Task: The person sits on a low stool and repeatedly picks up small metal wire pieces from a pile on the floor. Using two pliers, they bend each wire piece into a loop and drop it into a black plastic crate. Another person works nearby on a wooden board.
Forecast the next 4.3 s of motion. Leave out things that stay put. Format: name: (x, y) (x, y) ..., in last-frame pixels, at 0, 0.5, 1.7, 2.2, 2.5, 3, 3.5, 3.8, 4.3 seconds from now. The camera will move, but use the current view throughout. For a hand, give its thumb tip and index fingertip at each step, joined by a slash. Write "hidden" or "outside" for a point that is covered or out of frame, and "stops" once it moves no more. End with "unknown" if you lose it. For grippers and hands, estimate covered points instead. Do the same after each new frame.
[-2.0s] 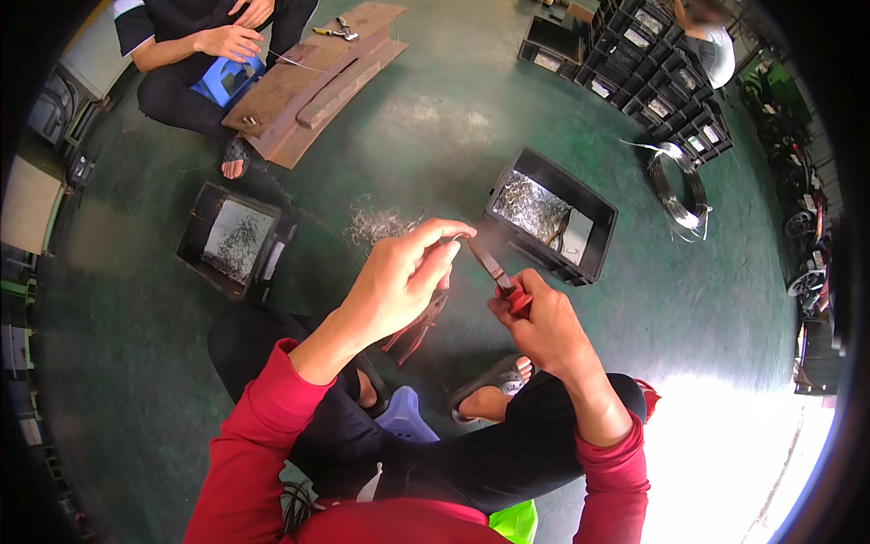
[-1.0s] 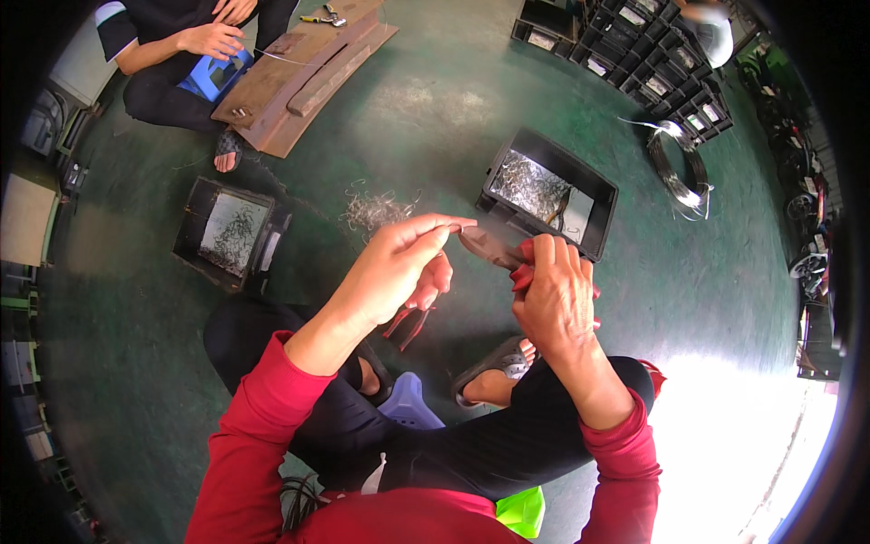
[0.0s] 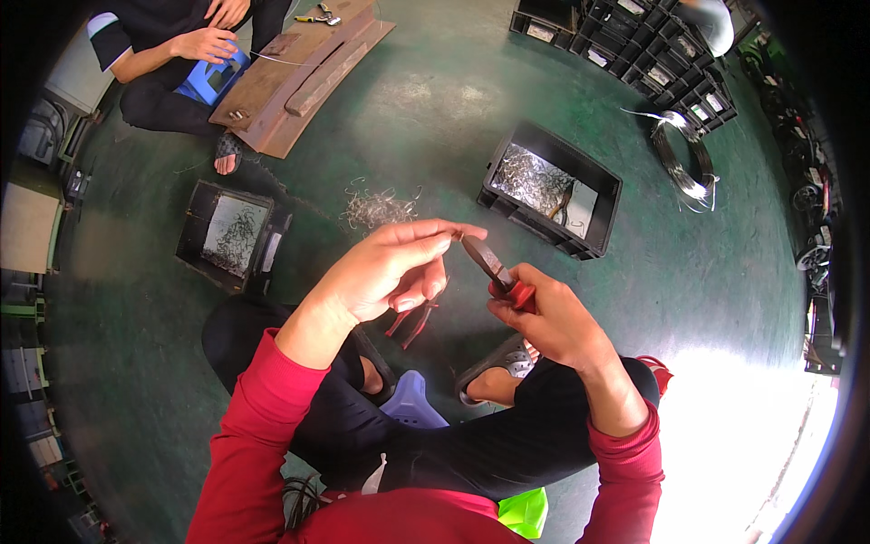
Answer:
red-handled pliers: (508, 286) (509, 279) (469, 277) (473, 278) (474, 283) (478, 286) (602, 263) (582, 264) (568, 258)
black-and-red-handled pliers: (415, 316) (415, 316) (415, 316) (415, 316) (415, 316) (415, 316) (415, 316) (415, 316) (445, 273)
small bent wire piece: (458, 237) (450, 224) (422, 182) (431, 190) (436, 195) (435, 196) (615, 157) hidden hidden
left hand: (445, 235)/(478, 233) (444, 233)/(458, 233) (416, 185)/(420, 174) (429, 192)/(432, 185) (434, 201)/(436, 189) (432, 199)/(433, 187) (425, 284)/(407, 264) (410, 329)/(419, 296) (451, 291)/(452, 274)
right hand: (494, 306)/(504, 295) (496, 301)/(506, 288) (442, 289)/(438, 298) (444, 283)/(440, 296) (446, 283)/(444, 298) (451, 291)/(452, 312) (587, 242)/(578, 250) (563, 253)/(560, 258) (548, 243)/(540, 265)

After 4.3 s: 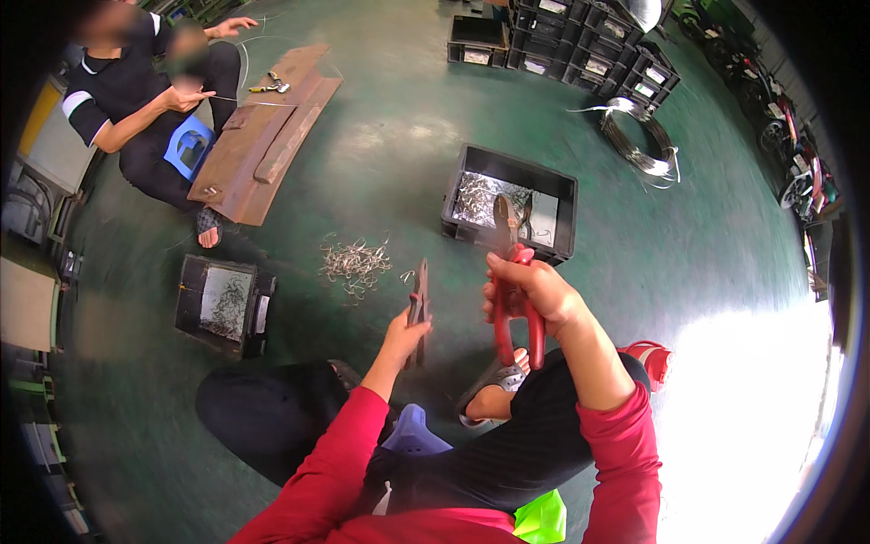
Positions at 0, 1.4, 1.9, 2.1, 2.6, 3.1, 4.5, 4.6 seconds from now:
red-handled pliers: (514, 265) (489, 277) (484, 281) (486, 280) (488, 285) (479, 296) (430, 314) (431, 313)
black-and-red-handled pliers: (417, 306) (422, 279) (419, 283) (421, 282) (406, 320) (381, 338) stops
small bent wire piece: hidden (448, 207) (448, 215) (449, 216) (436, 236) (424, 255) (378, 252) (378, 253)
left hand: (429, 322)/(429, 306) (428, 312)/(428, 296) (418, 302)/(414, 279) (422, 301)/(418, 279) (415, 333)/(402, 320) (398, 249)/(403, 239) (380, 253)/(376, 244) (380, 253)/(376, 244)
right hand: (490, 256)/(491, 278) (458, 278)/(481, 297) (455, 278)/(470, 314) (459, 278)/(473, 312) (466, 268)/(465, 295) (456, 307)/(477, 308) (406, 324)/(406, 329) (405, 324)/(406, 330)

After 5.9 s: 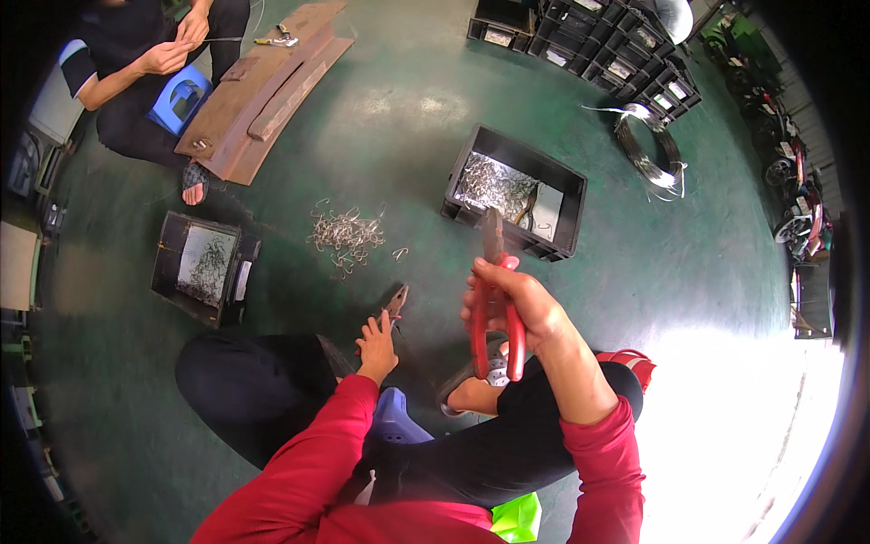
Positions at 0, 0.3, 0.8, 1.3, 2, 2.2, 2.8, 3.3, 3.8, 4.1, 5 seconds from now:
red-handled pliers: (495, 275) (495, 269) (496, 260) (500, 261) (506, 262) (504, 261) (494, 280) (482, 302) (480, 306) (480, 306) (477, 298)
black-and-red-handled pliers: (389, 313) (408, 303) (453, 296) (453, 285) (439, 280) (436, 278) (401, 322) (393, 329) stops
small bent wire piece: (447, 198) (457, 194) (472, 188) (476, 186) (477, 191) (475, 191) (447, 225) (426, 257) (423, 257) (424, 260) (430, 266)
left hand: (389, 349)/(380, 313) (413, 308)/(411, 300) (440, 284)/(436, 256) (445, 287)/(442, 270) (442, 287)/(449, 292) (443, 286)/(451, 292) (416, 286)/(400, 268) (420, 267)/(423, 253) (410, 261)/(428, 254) (410, 262)/(427, 257) (423, 276)/(450, 269)
right hand: (479, 260)/(472, 284) (475, 253)/(472, 276) (467, 248)/(477, 272) (473, 252)/(489, 280) (478, 257)/(505, 266) (479, 257)/(507, 265) (468, 286)/(482, 309) (460, 318)/(476, 317) (459, 328)/(468, 312) (458, 326)/(467, 314) (457, 316)/(475, 306)

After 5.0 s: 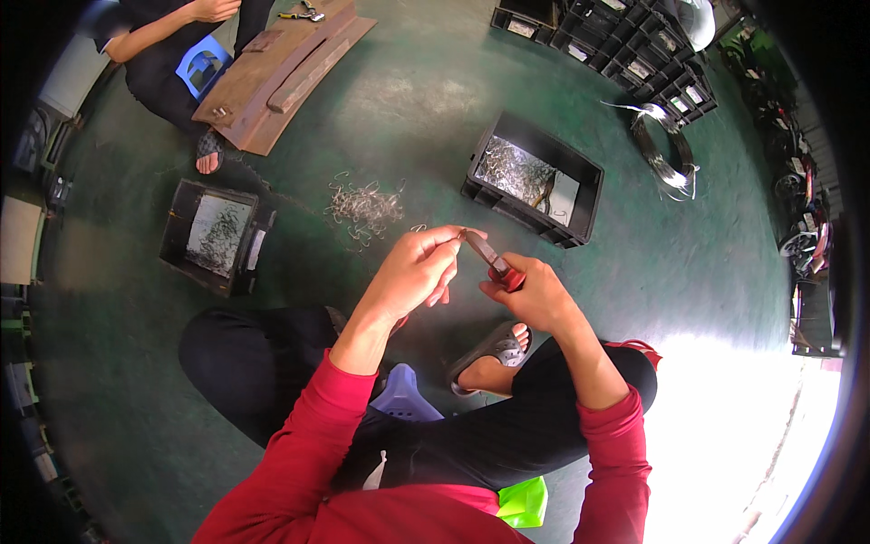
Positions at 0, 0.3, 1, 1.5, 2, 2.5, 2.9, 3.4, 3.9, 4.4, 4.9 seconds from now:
red-handled pliers: (503, 271) (503, 268) (516, 274) (543, 327) (528, 345) (527, 327) (555, 271) (535, 265) (513, 278) stops
small bent wire piece: (416, 228) (416, 228) (416, 228) (413, 232) (411, 234) (414, 227) (470, 218) (472, 216) (464, 212) (438, 205) (469, 219)
left hand: (456, 243)/(482, 238) (460, 240)/(484, 237) (457, 242)/(474, 234) (502, 162)/(492, 150) (407, 232)/(403, 230) (418, 228)/(415, 225) (470, 223)/(469, 225) (470, 226)/(470, 223) (462, 224)/(466, 212) (441, 213)/(457, 211) (464, 230)/(473, 214)
right hand: (483, 288)/(499, 280) (486, 282)/(500, 273) (508, 294)/(514, 274) (553, 334)/(549, 316) (535, 346)/(536, 329) (531, 335)/(540, 319) (543, 290)/(550, 283) (509, 274)/(504, 276) (493, 296)/(496, 290) (489, 296)/(495, 290) (493, 295)/(503, 287)

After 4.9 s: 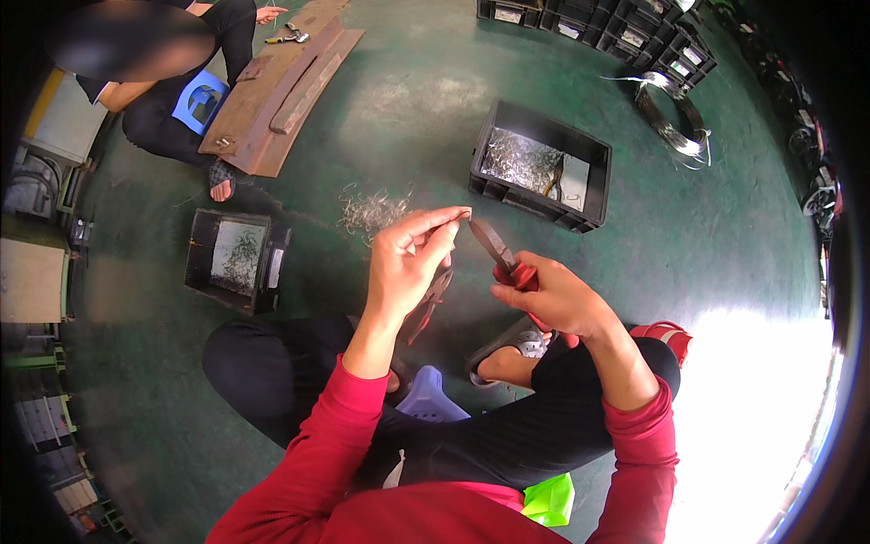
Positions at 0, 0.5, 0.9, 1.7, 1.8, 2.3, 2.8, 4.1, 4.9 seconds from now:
red-handled pliers: (517, 273) (518, 274) (524, 269) (524, 267) (524, 266) (501, 280) (473, 286) (505, 268) (536, 252)
black-and-red-handled pliers: (431, 302) (431, 302) (431, 302) (431, 302) (431, 302) (431, 302) (431, 302) (431, 302) (450, 269)
small bent wire piece: (464, 216) (466, 226) (475, 235) (482, 232) (482, 230) (427, 204) (425, 208) (467, 199) hidden
left hand: (454, 228)/(462, 212) (459, 233)/(477, 221) (469, 242)/(494, 232) (474, 242)/(496, 226) (475, 242)/(496, 225) (421, 205)/(428, 200) (427, 211)/(430, 197) (443, 223)/(439, 207) (456, 287)/(452, 278)
right hand: (493, 291)/(507, 281) (498, 292)/(509, 284) (502, 287)/(520, 280) (504, 272)/(520, 262) (505, 270)/(520, 261) (479, 298)/(482, 296) (446, 300)/(446, 306) (479, 264)/(486, 289) (513, 234)/(513, 258)

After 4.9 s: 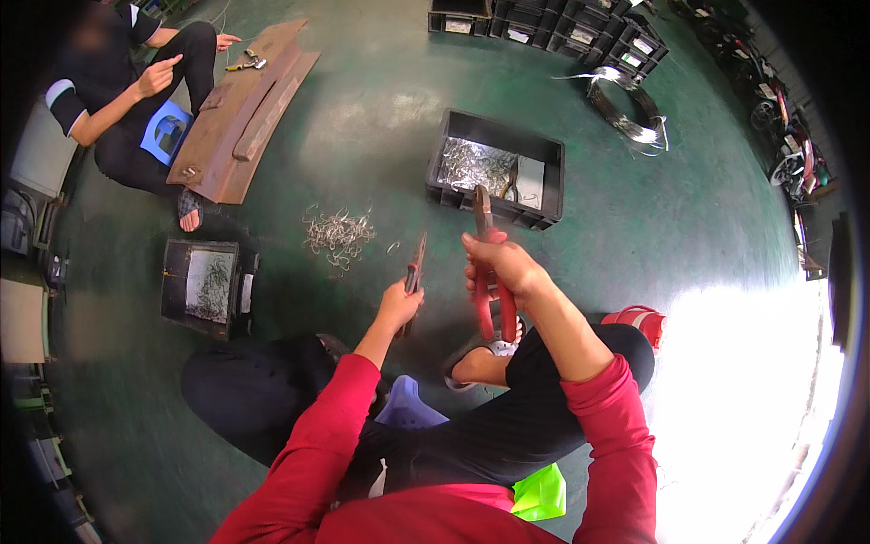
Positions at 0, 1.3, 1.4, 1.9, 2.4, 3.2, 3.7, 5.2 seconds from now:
red-handled pliers: (489, 250) (492, 244) (492, 244) (499, 238) (502, 247) (471, 265) (440, 290) (487, 260)
black-and-red-handled pliers: (413, 279) (429, 249) (428, 248) (427, 253) (410, 276) (391, 307) stops
small bent wire piece: hidden (463, 182) (462, 182) (462, 179) (445, 198) (416, 230) (381, 218) hidden
left hand: (421, 295)/(417, 287) (438, 276)/(435, 269) (439, 276)/(435, 268) (439, 277)/(442, 262) (420, 290)/(408, 274) (411, 241)/(410, 228) (372, 220)/(373, 209) (395, 339)/(385, 307)
right hand: (464, 235)/(468, 259) (466, 238)/(490, 255) (467, 239)/(494, 252) (476, 236)/(503, 236) (480, 231)/(481, 256) (474, 273)/(488, 254) (416, 298)/(413, 302) (467, 248)/(470, 261)

